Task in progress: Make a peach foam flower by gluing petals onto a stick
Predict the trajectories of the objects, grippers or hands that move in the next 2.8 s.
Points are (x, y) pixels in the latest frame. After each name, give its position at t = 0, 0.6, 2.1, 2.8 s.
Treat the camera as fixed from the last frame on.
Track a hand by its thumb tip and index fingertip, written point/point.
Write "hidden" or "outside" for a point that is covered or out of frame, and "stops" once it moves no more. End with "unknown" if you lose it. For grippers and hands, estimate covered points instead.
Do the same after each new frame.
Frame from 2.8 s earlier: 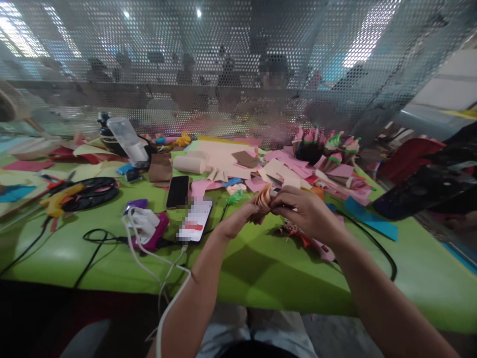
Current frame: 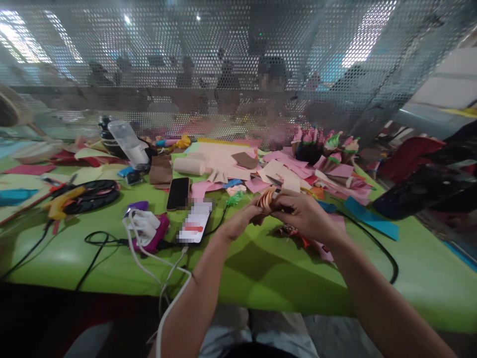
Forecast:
right hand: (271, 211)/(270, 216) (278, 206)/(275, 208) (285, 203)/(279, 206) (277, 209)/(269, 208)

